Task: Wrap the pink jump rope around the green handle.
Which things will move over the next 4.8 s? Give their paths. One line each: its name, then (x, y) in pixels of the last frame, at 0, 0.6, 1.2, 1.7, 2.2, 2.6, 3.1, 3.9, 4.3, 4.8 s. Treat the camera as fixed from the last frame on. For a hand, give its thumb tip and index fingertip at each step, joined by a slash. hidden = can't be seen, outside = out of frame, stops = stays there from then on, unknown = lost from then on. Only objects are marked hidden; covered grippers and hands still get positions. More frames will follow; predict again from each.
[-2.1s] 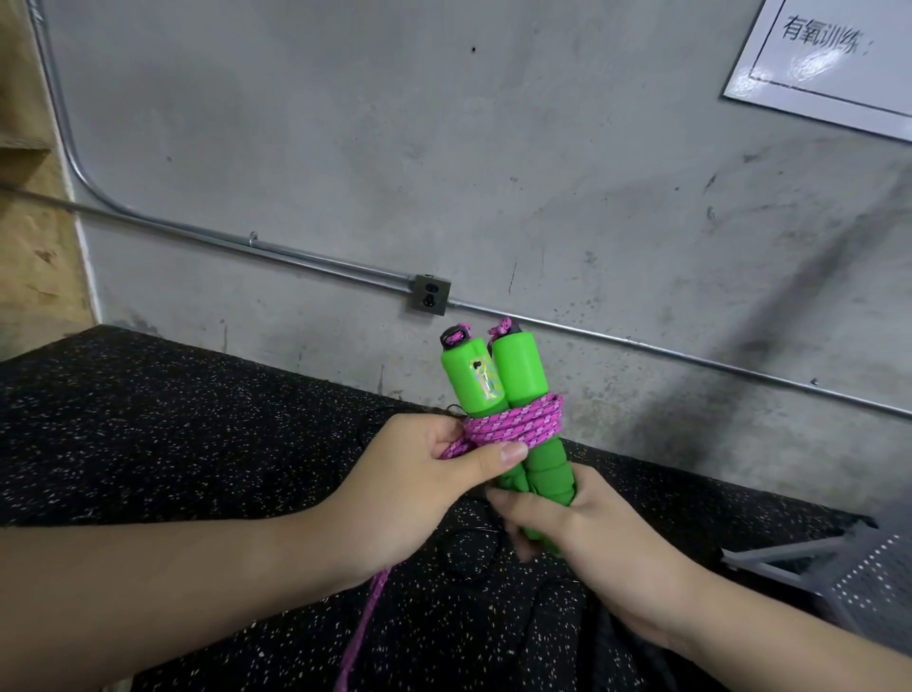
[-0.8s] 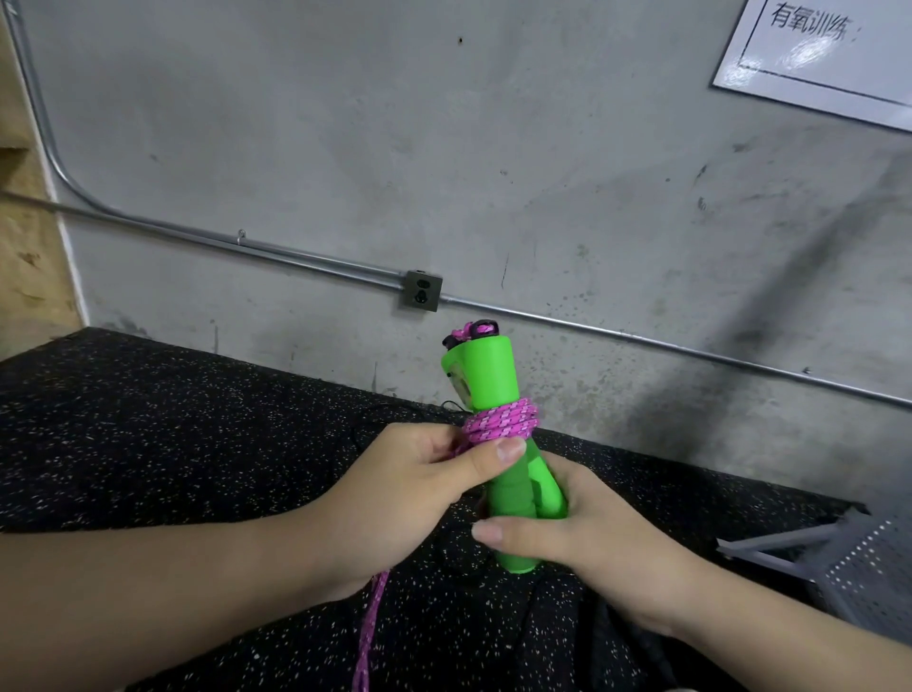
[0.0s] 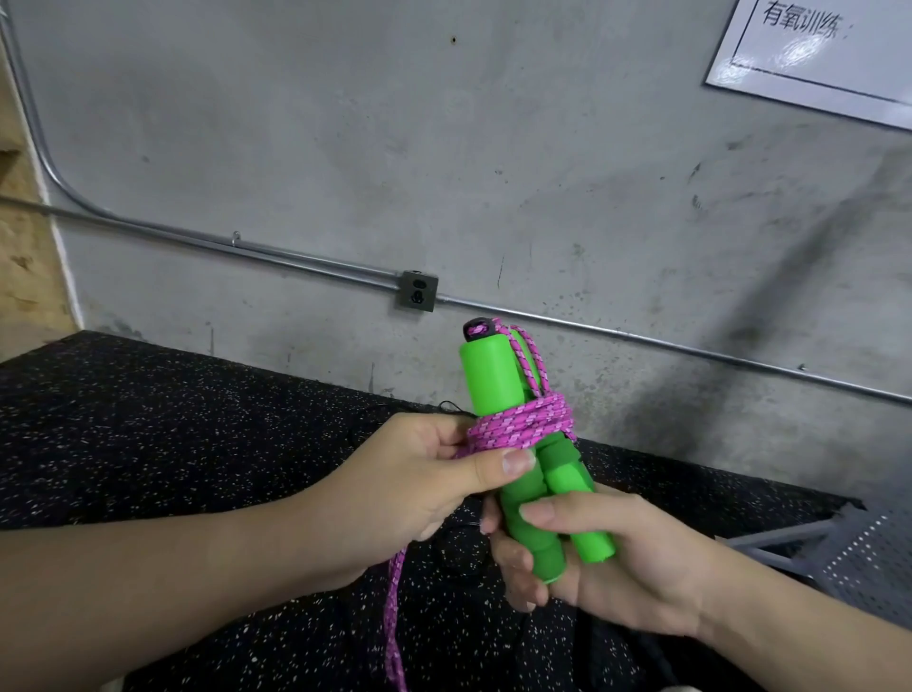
pink jump rope with green handles: (522, 425) (513, 440) (519, 436) (511, 437) (524, 438) (520, 424) (521, 424) (518, 412) (533, 410) (512, 414)
left hand: (526, 457)/(536, 466) (530, 464)/(537, 457) (521, 447)/(520, 503) (542, 458)/(523, 479) (531, 468)/(530, 475) (531, 458)/(533, 440) (520, 459)/(512, 464) (503, 448)/(513, 451) (515, 426)/(465, 452) (546, 439)/(491, 451)
right hand: (516, 525)/(489, 530) (486, 508)/(521, 530) (494, 537)/(458, 528) (463, 518)/(473, 500) (500, 527)/(472, 501) (491, 506)/(505, 505) (524, 525)/(478, 510) (508, 513)/(458, 502) (500, 511)/(509, 495) (466, 500)/(491, 473)

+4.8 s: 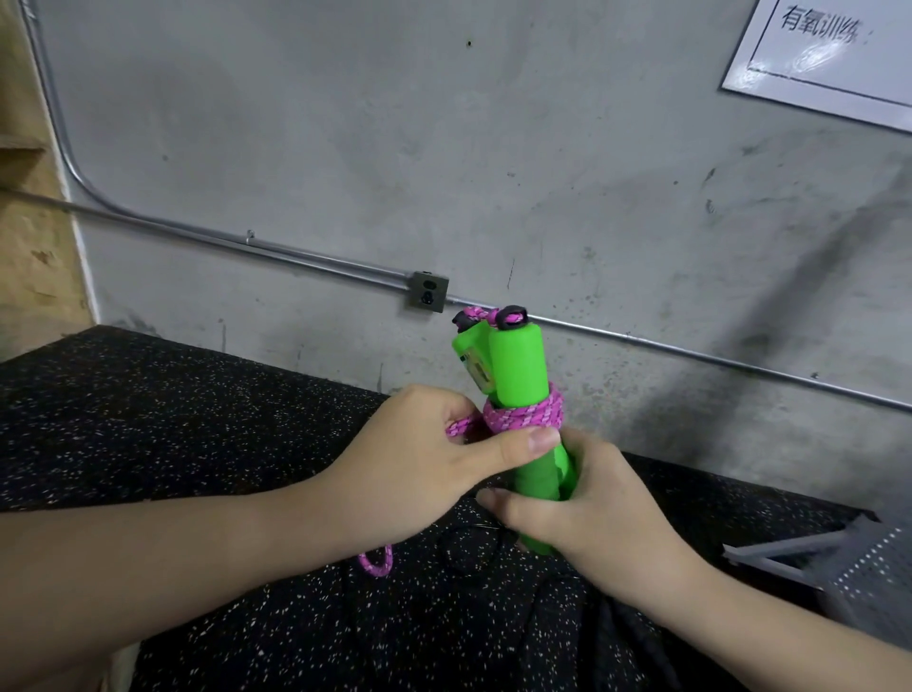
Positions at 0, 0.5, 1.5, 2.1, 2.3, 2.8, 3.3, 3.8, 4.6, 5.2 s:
pink jump rope with green handles: (524, 415) (554, 433) (557, 419) (533, 433) (536, 442) (566, 451) (583, 440) (571, 464) (559, 472) (566, 467)
left hand: (560, 441)/(502, 451) (555, 447)/(502, 492) (533, 434)/(461, 475) (554, 457)/(541, 466) (565, 473)/(537, 481) (549, 492)/(509, 522) (511, 446)/(529, 442) (510, 418)/(507, 436) (503, 432)/(509, 418) (502, 435)/(499, 430)
right hand: (477, 499)/(502, 473) (517, 537)/(495, 503) (514, 496)/(540, 512) (486, 527)/(494, 443) (536, 469)/(500, 429) (534, 462)/(510, 467) (546, 448)/(529, 458) (532, 478)/(532, 482) (508, 487)/(512, 468) (516, 480)/(518, 476)

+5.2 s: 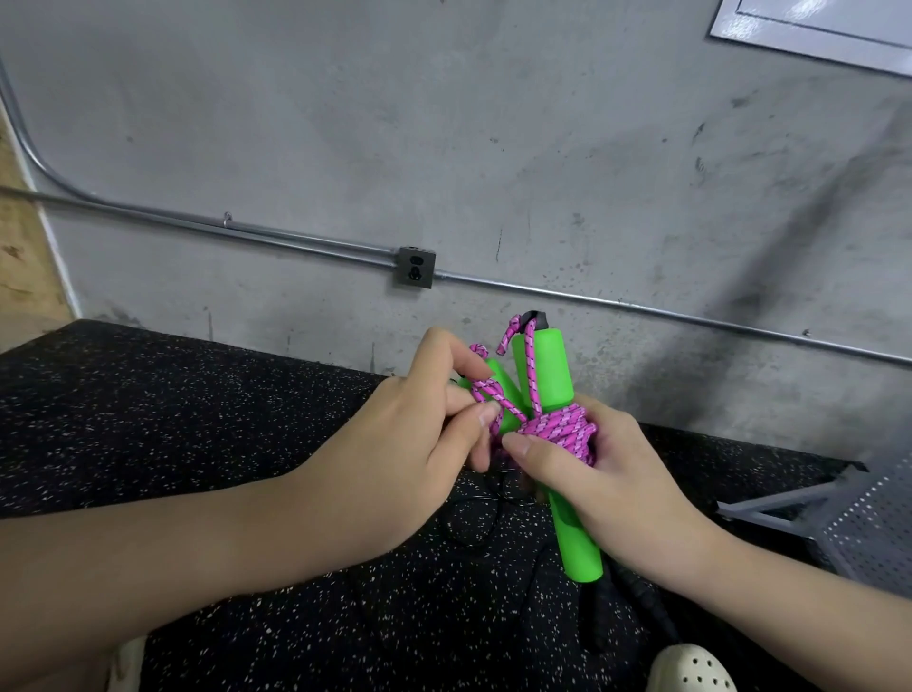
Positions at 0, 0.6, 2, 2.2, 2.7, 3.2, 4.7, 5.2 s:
pink jump rope with green handles: (556, 429) (547, 451) (530, 465) (529, 460) (507, 455) (509, 471) (468, 581) (476, 690)
left hand: (490, 401)/(485, 397) (506, 437)/(473, 411) (492, 445)/(478, 441) (486, 448)/(469, 442) (442, 361)/(430, 381) (472, 420)/(462, 416) (415, 463)/(402, 492) outside/(442, 687)
right hand: (504, 446)/(507, 442) (516, 472)/(506, 472) (490, 494)/(494, 492) (493, 490)/(492, 489) (499, 451)/(510, 486) (497, 454)/(479, 490) (466, 589)/(448, 588) outside

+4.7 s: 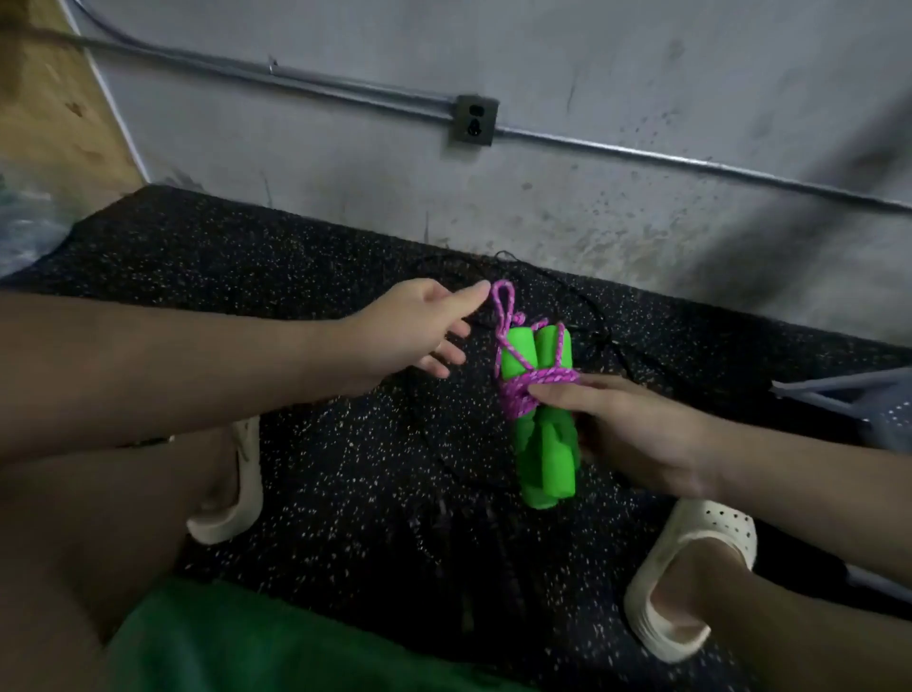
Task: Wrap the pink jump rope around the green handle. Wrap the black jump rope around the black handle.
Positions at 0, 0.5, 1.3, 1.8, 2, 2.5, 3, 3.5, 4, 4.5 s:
pink jump rope with green handles: (533, 395) (527, 489) (561, 524) (557, 533) (563, 531) (558, 519) stops
black jump rope with black foam handles: (606, 350) (606, 350) (606, 350) (606, 350) (606, 350) (700, 387) (726, 365) (721, 335) (744, 348) (589, 344)
left hand: (487, 295)/(472, 324) (502, 487)/(499, 486) (522, 496)/(525, 490) (537, 509)/(536, 508) (566, 483)/(556, 483) (654, 459)/(624, 457) (623, 436)/(614, 439) (600, 418)/(591, 384) (564, 334)/(591, 265) (499, 335)/(481, 348)
right hand: (532, 400)/(513, 404) (522, 500)/(513, 492) (553, 536)/(560, 537) (554, 543)/(560, 541) (587, 501)/(592, 495) (670, 457)/(681, 447) (632, 421)/(632, 417) (598, 389)/(572, 377) (649, 390)/(605, 370) (589, 372)/(530, 393)

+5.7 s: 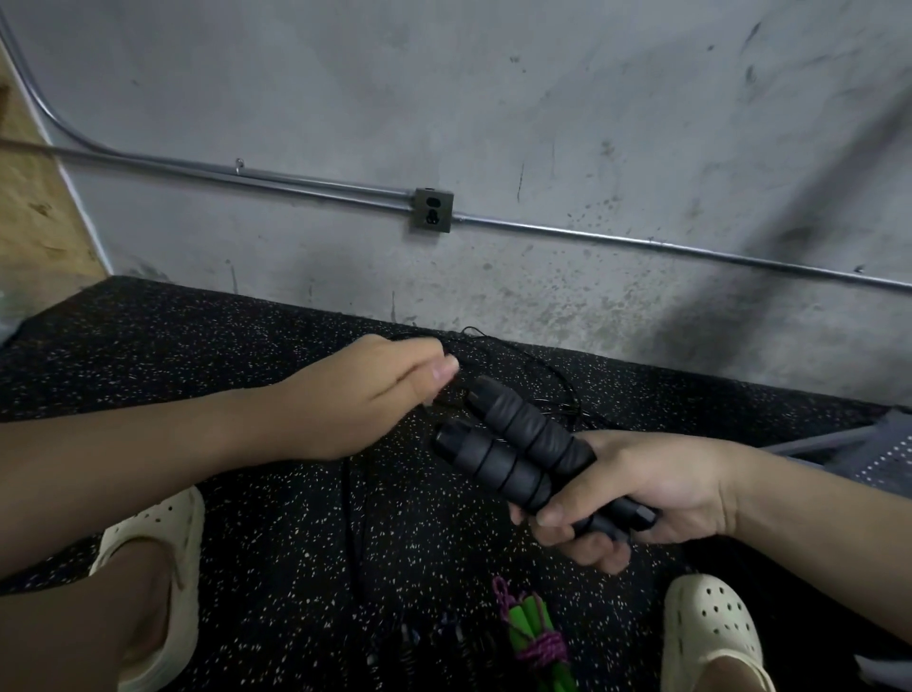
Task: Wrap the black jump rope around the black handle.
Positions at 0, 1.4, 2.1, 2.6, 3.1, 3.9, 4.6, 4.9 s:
black jump rope with black foam handles: (530, 459) (590, 346) (549, 401) (447, 500) (498, 347) (541, 319) (500, 307) (513, 294)
left hand: (455, 358)/(426, 403) (456, 423)/(431, 446) (492, 386)/(438, 392) (528, 385)/(493, 409) (489, 372)/(461, 410) (526, 390)/(524, 416) (548, 348)/(540, 380) (555, 352)/(521, 368)
right hand: (547, 526)/(514, 517) (557, 378)/(542, 373) (550, 456)/(554, 462) (474, 577)/(493, 566) (486, 460)/(529, 455) (523, 407)/(514, 385) (480, 423)/(469, 331) (490, 419)/(495, 405)

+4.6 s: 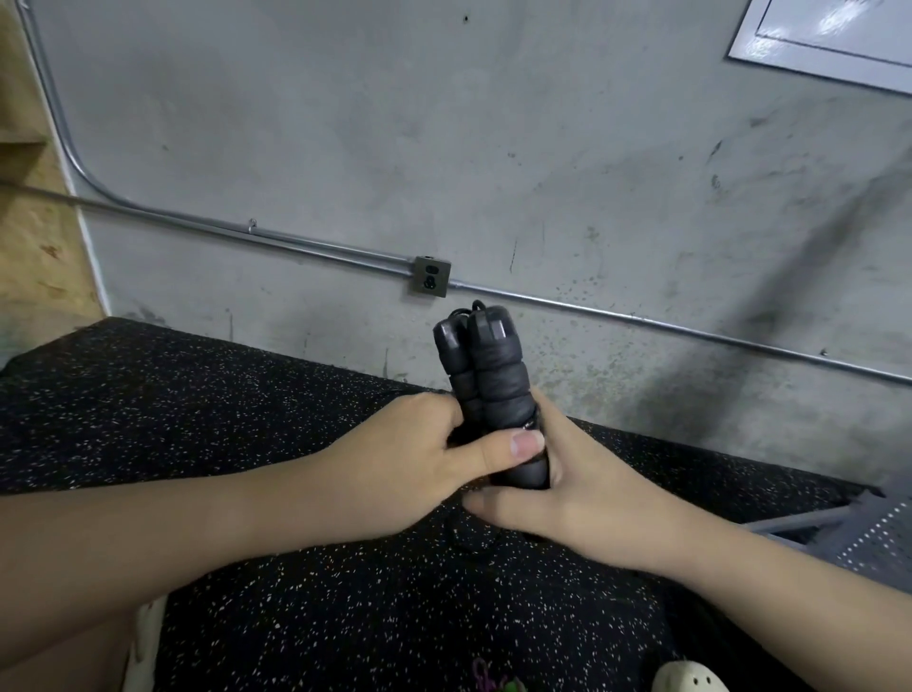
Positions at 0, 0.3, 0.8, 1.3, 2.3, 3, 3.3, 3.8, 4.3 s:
black jump rope with black foam handles: (496, 397) (507, 385) (518, 375) (520, 412) (513, 369) (548, 344) (531, 350) (531, 388) (534, 354)
left hand: (537, 438)/(529, 462) (543, 443)/(511, 447) (545, 411)/(521, 443) (531, 454)/(491, 470) (553, 382)/(509, 440) (562, 381)/(467, 403) (567, 396)/(501, 416) (542, 416)/(532, 415) (536, 402)/(460, 416)
right hand: (473, 500)/(465, 411) (481, 497)/(486, 484) (491, 465)/(494, 446) (490, 500)/(485, 487) (495, 447)/(510, 443) (534, 430)/(547, 428) (511, 425)/(522, 422) (515, 462)/(496, 450) (509, 443)/(509, 436)

